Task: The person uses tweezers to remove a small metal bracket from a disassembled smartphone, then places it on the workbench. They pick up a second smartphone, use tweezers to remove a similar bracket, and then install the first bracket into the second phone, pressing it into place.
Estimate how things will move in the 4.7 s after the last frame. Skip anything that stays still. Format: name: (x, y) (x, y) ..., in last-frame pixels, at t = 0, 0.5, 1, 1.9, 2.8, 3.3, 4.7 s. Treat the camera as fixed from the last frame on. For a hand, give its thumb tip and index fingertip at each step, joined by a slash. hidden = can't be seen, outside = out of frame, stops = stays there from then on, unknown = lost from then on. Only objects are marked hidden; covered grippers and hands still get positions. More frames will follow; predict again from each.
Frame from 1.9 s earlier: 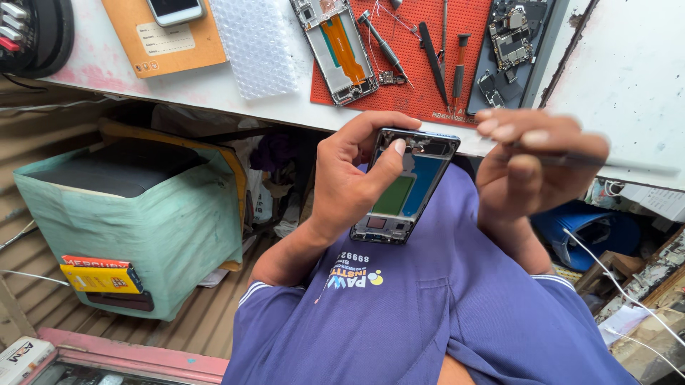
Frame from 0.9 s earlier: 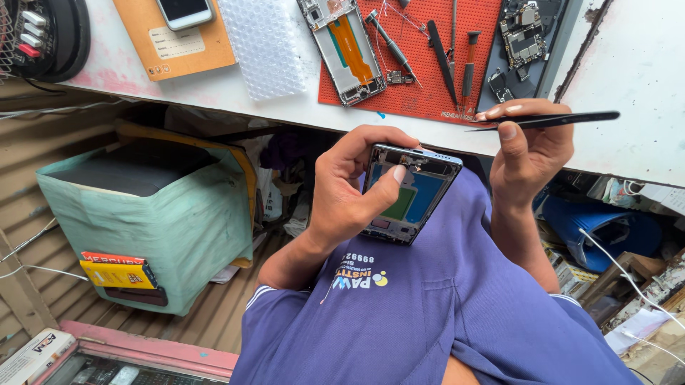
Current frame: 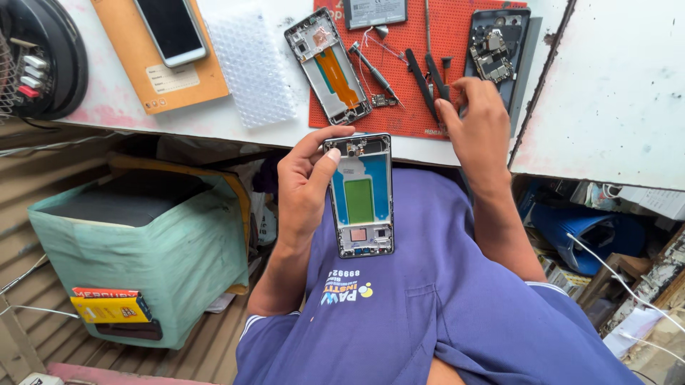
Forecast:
phone frame with blue and green inner panel: (362, 196) (264, 96) (229, 56) (247, 63) (252, 56) (253, 49) (347, 49)
small circuit board with thin white cable: (383, 102) (383, 102) (383, 102) (383, 100) (392, 99) (397, 101) (362, 109)
left hand: (336, 153)/(348, 129) (216, 102)/(197, 64) (248, 106)/(208, 83) (266, 124)/(244, 104) (251, 95)/(246, 88) (257, 83)/(252, 67) (337, 99)/(329, 62)
right hand: (443, 103)/(458, 88) (540, 374)/outside (514, 373)/(510, 384) (391, 105)/(387, 88) (389, 101)/(394, 88) (396, 98)/(398, 87) (375, 118)/(373, 101)

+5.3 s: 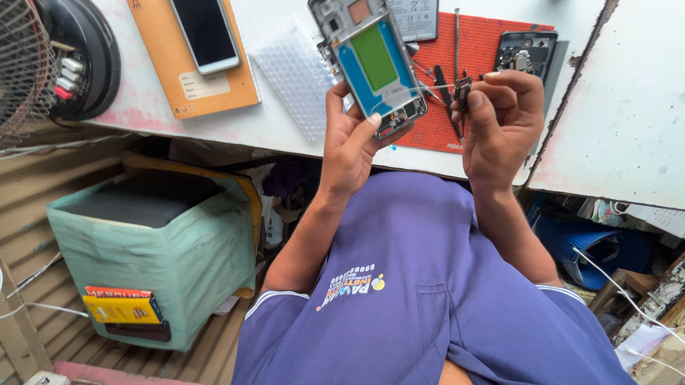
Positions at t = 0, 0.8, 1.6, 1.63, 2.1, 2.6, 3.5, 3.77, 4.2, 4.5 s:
phone frame with blue and green inner panel: (370, 62) (361, 61) (371, 70) (371, 71) (369, 72) (367, 73) (373, 77) stops
small circuit board with thin white cable: (462, 94) (411, 122) (422, 118) (422, 118) (420, 118) (420, 124) stops
left hand: (375, 117)/(360, 79) (390, 120)/(354, 69) (396, 128)/(363, 75) (397, 128)/(364, 76) (408, 136)/(363, 82) (403, 135)/(364, 81) (402, 130)/(373, 84) (400, 130)/(371, 81) (406, 131)/(373, 84) (405, 130)/(373, 87)
right hand: (477, 95)/(487, 84) (419, 133)/(419, 121) (436, 125)/(453, 106) (435, 125)/(451, 108) (433, 123)/(435, 108) (428, 126)/(430, 113) (433, 125)/(434, 123) (434, 123)/(430, 122) (435, 132)/(431, 130) (433, 126)/(430, 125)

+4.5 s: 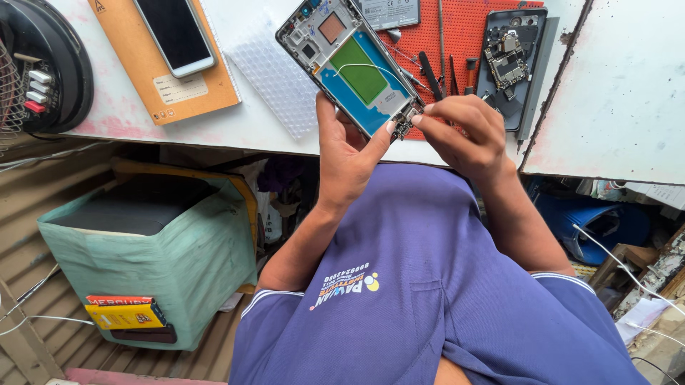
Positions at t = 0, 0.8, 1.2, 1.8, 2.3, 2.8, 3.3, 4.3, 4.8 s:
phone frame with blue and green inner panel: (352, 71) (431, 181) (434, 194) (446, 203) (454, 206) (449, 209) stops
small circuit board with thin white cable: (407, 120) (454, 121) (443, 137) (461, 153) (468, 157) (461, 163) (463, 168) (459, 167) (465, 169)
left hand: (391, 123)/(355, 80) (369, 214)/(402, 180) (424, 149)/(437, 109) (427, 170)/(437, 132) (436, 171)/(448, 134) (443, 175)/(451, 145) (446, 186)/(452, 151) (443, 184)/(454, 149) (447, 183)/(461, 158)
right hand: (421, 117)/(416, 116) (471, 126)/(466, 108) (461, 144)/(455, 123) (478, 158)/(487, 147) (483, 169)/(491, 162) (471, 169)/(482, 164) (478, 175)/(487, 168) (465, 175)/(476, 170) (466, 181)/(480, 179)

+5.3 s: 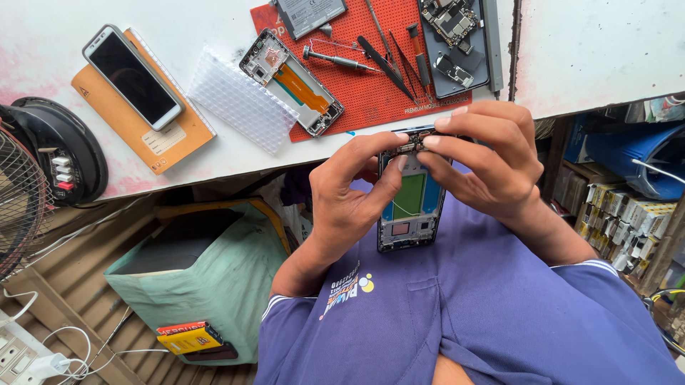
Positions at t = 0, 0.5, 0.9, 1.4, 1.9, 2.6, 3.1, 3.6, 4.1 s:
phone frame with blue and green inner panel: (411, 190) (412, 189) (413, 189) (412, 188) (410, 189) (416, 191) (416, 191) (412, 189) (274, 124)
small circuit board with thin white cable: (414, 142) (414, 142) (412, 142) (406, 144) (405, 144) (414, 149) (411, 147) (404, 141) (230, 98)
left hand: (403, 163)/(399, 135) (401, 165)/(398, 139) (400, 162)/(394, 134) (395, 161)/(384, 127) (394, 156)/(384, 135) (402, 155)/(392, 142) (397, 151)/(385, 135) (392, 152)/(380, 130) (229, 91)/(216, 86)
right hand: (421, 152)/(431, 141) (430, 144)/(441, 127) (427, 142)/(434, 130) (425, 143)/(429, 134) (425, 146)/(435, 131) (426, 151)/(435, 133) (431, 148)/(431, 123) (425, 142)/(426, 119) (404, 94)/(398, 78)

